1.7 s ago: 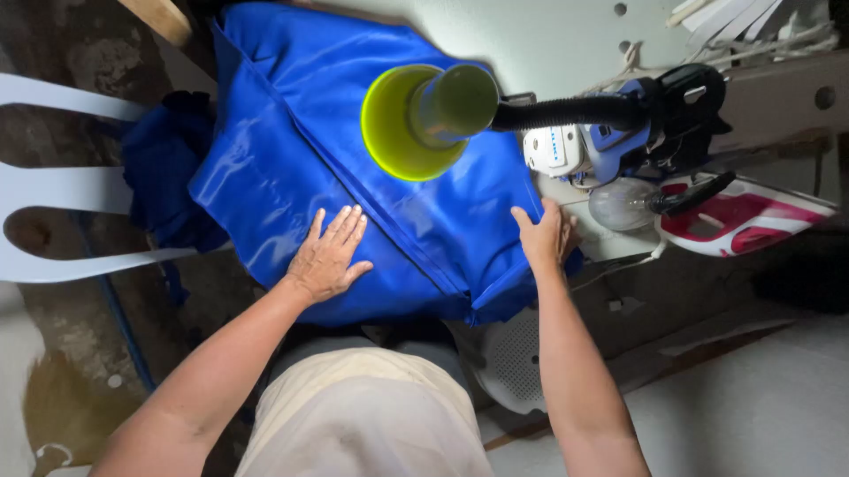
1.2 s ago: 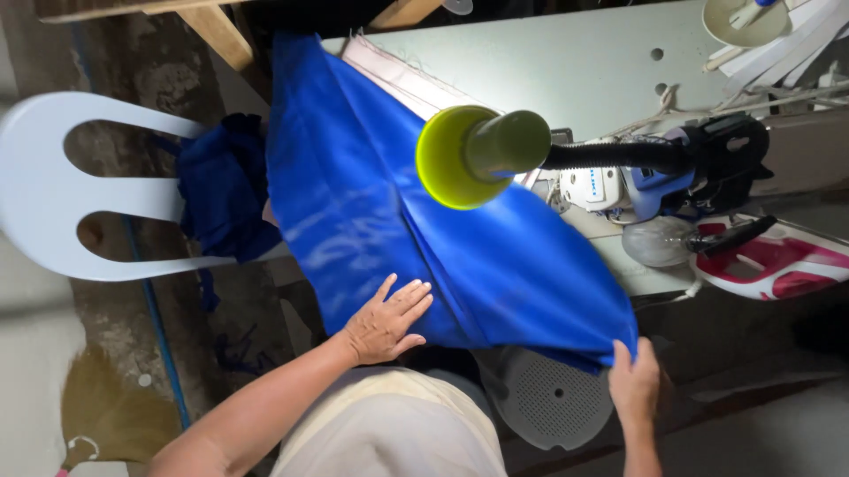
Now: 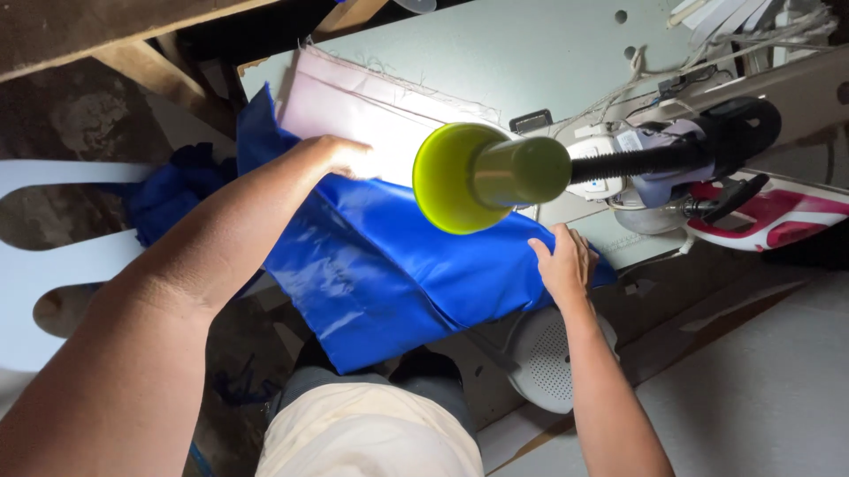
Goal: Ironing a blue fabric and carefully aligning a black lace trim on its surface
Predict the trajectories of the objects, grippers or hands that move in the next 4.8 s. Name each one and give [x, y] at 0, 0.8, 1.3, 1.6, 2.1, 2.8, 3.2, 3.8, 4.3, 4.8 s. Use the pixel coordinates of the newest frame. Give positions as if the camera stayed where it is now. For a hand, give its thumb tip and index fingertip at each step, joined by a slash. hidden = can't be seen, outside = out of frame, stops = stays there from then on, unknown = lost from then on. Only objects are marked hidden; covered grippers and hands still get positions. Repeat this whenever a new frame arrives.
large blue satin fabric: [398, 258] [393, 226] [396, 216] [396, 198] [394, 192] [386, 211] [394, 212] [388, 206] [381, 188] [380, 176]
clear spray bottle with black nozzle: [663, 213] [663, 213] [663, 213] [663, 213] [663, 213] [660, 203] [635, 331] [463, 362] [423, 306] [390, 264]
left hand: [384, 206]/[374, 177] [399, 183]/[399, 145] [396, 214]/[404, 172] [366, 186]/[383, 150] [408, 280]/[418, 248] [407, 280]/[407, 244] [410, 283]/[409, 246] [416, 293]/[416, 255] [414, 293]/[408, 262] [411, 283]/[407, 262]
right hand: [531, 241]/[548, 237] [545, 225]/[553, 232] [392, 304]/[431, 273] [387, 299]/[428, 268] [385, 305]/[421, 272] [663, 195]/[698, 191] [667, 289]/[671, 286] [439, 307]/[442, 318] [392, 242]/[401, 247] [365, 207]/[373, 212]

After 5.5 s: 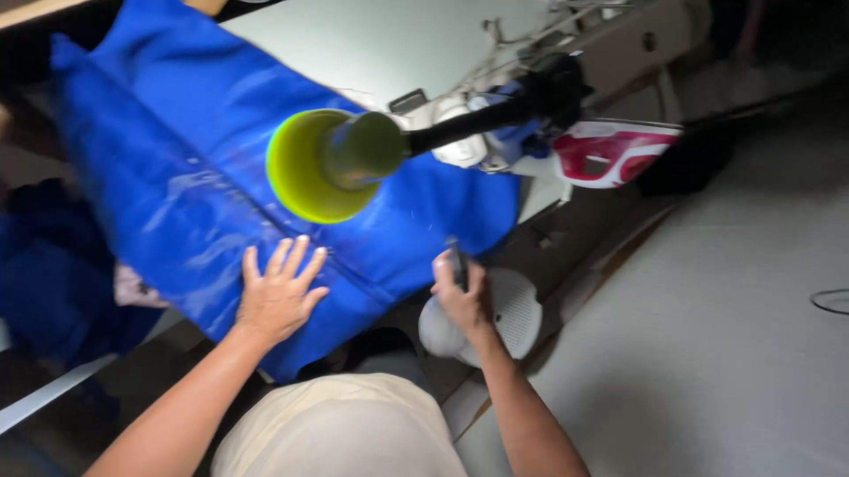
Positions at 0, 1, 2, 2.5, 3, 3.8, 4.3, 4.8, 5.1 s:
large blue satin fabric: [265, 205] [289, 225] [296, 231] [292, 224] [276, 202] [268, 186] [283, 203] [279, 191] [278, 189]
clear spray bottle with black nozzle: [451, 315] [544, 150] [533, 166] stops
pink and white iron: [610, 154] [610, 154] [558, 285] [368, 315] [324, 279] [294, 254] [355, 300] [300, 254] [292, 251]
left hand: [326, 291]/[323, 253] [328, 288]/[323, 249] [327, 292]/[322, 252] [321, 285]/[312, 248] [283, 252]/[269, 214] [249, 223]/[244, 194] [288, 223]/[245, 196] [247, 203]/[247, 196] [242, 211]/[246, 194]
right hand: [441, 260]/[439, 276] [555, 124]/[593, 118] [577, 288]/[595, 260] [360, 304]/[353, 275] [311, 270]/[310, 241] [276, 243]/[285, 210] [346, 294]/[348, 262] [283, 249]/[289, 216] [276, 243]/[285, 211]

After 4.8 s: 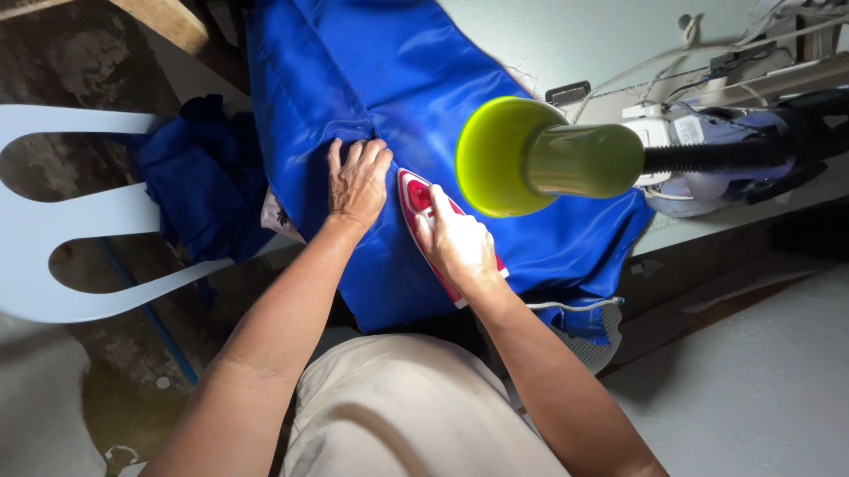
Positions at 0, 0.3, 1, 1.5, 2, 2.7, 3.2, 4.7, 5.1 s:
large blue satin fabric: [418, 159] [417, 156] [417, 172] [414, 163] [413, 162] [413, 177] [411, 156] [421, 190] [421, 189]
pink and white iron: [442, 233] [436, 229] [466, 273] [450, 243] [440, 235] [492, 305] [439, 233] [491, 308] [500, 316]
left hand: [387, 164]/[388, 156] [380, 170]/[388, 155] [419, 193]/[388, 156] [388, 170]/[387, 154] [396, 169]/[390, 154] [423, 201]/[388, 156] [373, 167]/[386, 152] [431, 209]/[392, 159] [429, 208]/[390, 157]
right hand: [419, 221]/[430, 189] [414, 213]/[428, 183] [451, 258]/[463, 229] [429, 230]/[440, 201] [415, 212]/[429, 185] [475, 293]/[484, 262] [413, 212]/[426, 184] [470, 292]/[482, 260] [479, 298]/[488, 267]

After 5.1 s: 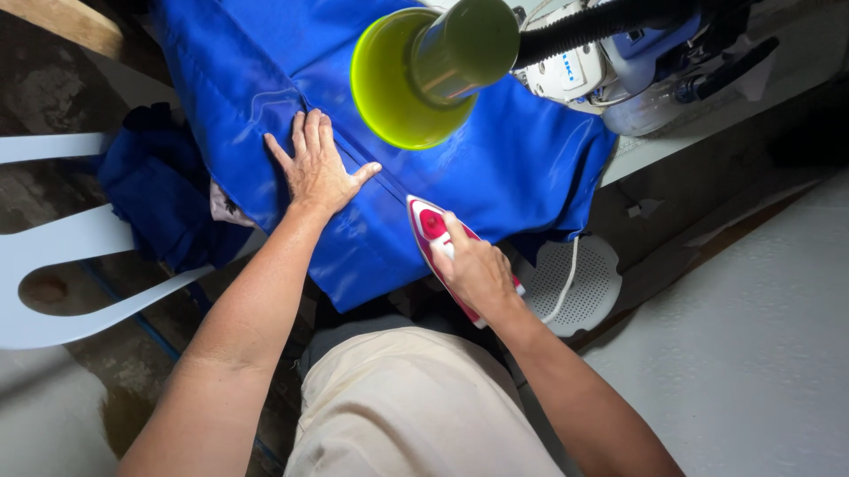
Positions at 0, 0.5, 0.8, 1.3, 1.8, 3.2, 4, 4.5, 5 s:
large blue satin fabric: [365, 148] [368, 151] [371, 156] [368, 149] [383, 157] [365, 136] [360, 123] [361, 128] [363, 132]
pink and white iron: [455, 258] [468, 276] [525, 293] [457, 268] [455, 267] [394, 209] [372, 186] [387, 202] [405, 219]
left hand: [376, 167]/[325, 120] [415, 246]/[410, 190] [437, 275]/[431, 217] [381, 196]/[391, 152] [401, 211]/[416, 165] [330, 171]/[329, 139] [327, 172]/[313, 121] [331, 154]/[312, 119] [341, 148]/[315, 127]
right hand: [435, 246]/[443, 215] [453, 259]/[460, 229] [518, 275]/[526, 245] [447, 251]/[451, 220] [444, 253]/[446, 223] [366, 192]/[374, 165] [338, 164]/[353, 136] [360, 180]/[374, 153] [382, 203]/[393, 174]

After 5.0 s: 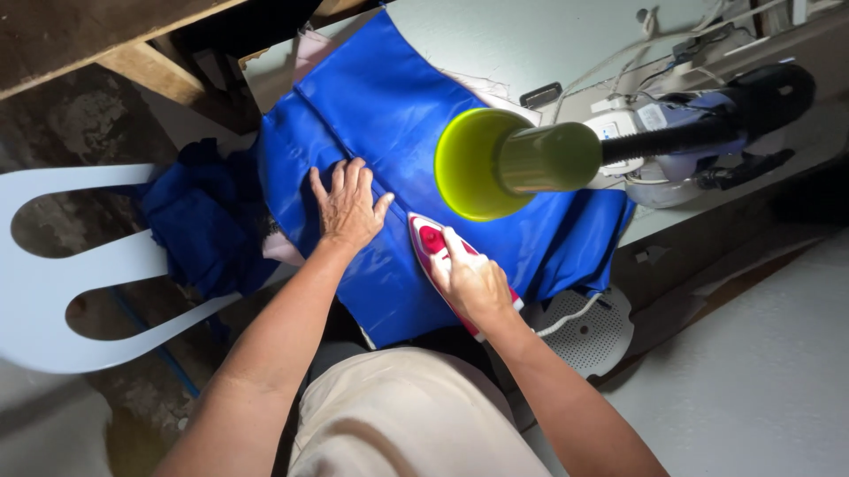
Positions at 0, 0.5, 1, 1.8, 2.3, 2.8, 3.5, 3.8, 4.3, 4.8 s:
large blue satin fabric: [411, 186] [410, 179] [410, 175] [407, 179] [408, 188] [422, 208] [448, 223] [445, 214] [437, 212] [446, 213]
pink and white iron: [454, 272] [433, 250] [425, 238] [438, 253] [455, 276] [495, 327] [489, 324] [457, 273] [456, 261] [464, 265]
left hand: [390, 199]/[368, 179] [371, 181]/[367, 178] [370, 175]/[368, 177] [368, 177]/[366, 178] [406, 207]/[370, 176] [425, 228]/[405, 191] [426, 263]/[429, 223] [405, 240]/[408, 204] [402, 224]/[400, 188] [474, 309]/[517, 274]
right hand: [435, 257]/[443, 229] [408, 233]/[419, 207] [399, 219]/[412, 192] [414, 235]/[424, 208] [435, 259]/[445, 231] [478, 312]/[487, 282] [476, 309]/[479, 281] [440, 253]/[447, 226] [424, 244]/[435, 214] [654, 226]/[732, 216]

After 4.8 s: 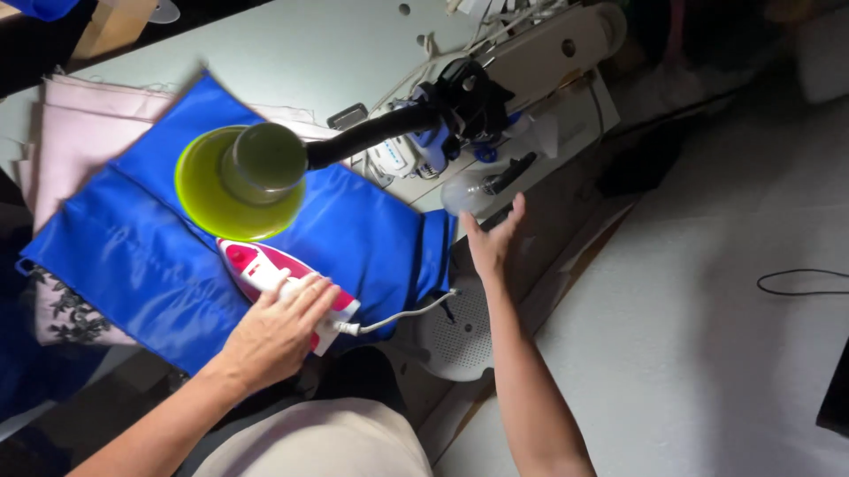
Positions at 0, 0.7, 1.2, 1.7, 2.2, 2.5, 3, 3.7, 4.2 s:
large blue satin fabric: [239, 241] [239, 241] [239, 241] [240, 241] [260, 251] [265, 252] [266, 246] [278, 244] [269, 239]
clear spray bottle with black nozzle: [480, 189] [533, 160] [521, 167] stops
pink and white iron: [283, 291] [270, 269] [250, 272] [276, 307] [283, 311] [264, 295] [245, 289] [233, 280] [220, 261]
left hand: [309, 335]/[337, 288] [277, 293]/[301, 263] [243, 290]/[246, 258] [202, 272]/[216, 250] [204, 259]/[221, 242] [190, 258]/[208, 237] [193, 223]/[189, 224] [198, 210]/[184, 198] [178, 199]/[177, 201]
right hand: [465, 215]/[522, 195] [531, 159]/[559, 154] [249, 306]/[274, 264] [262, 291]/[258, 264] [266, 312]/[268, 278] [244, 290]/[249, 256] [221, 283]/[230, 250] [209, 272]/[221, 237] [190, 256]/[203, 222]

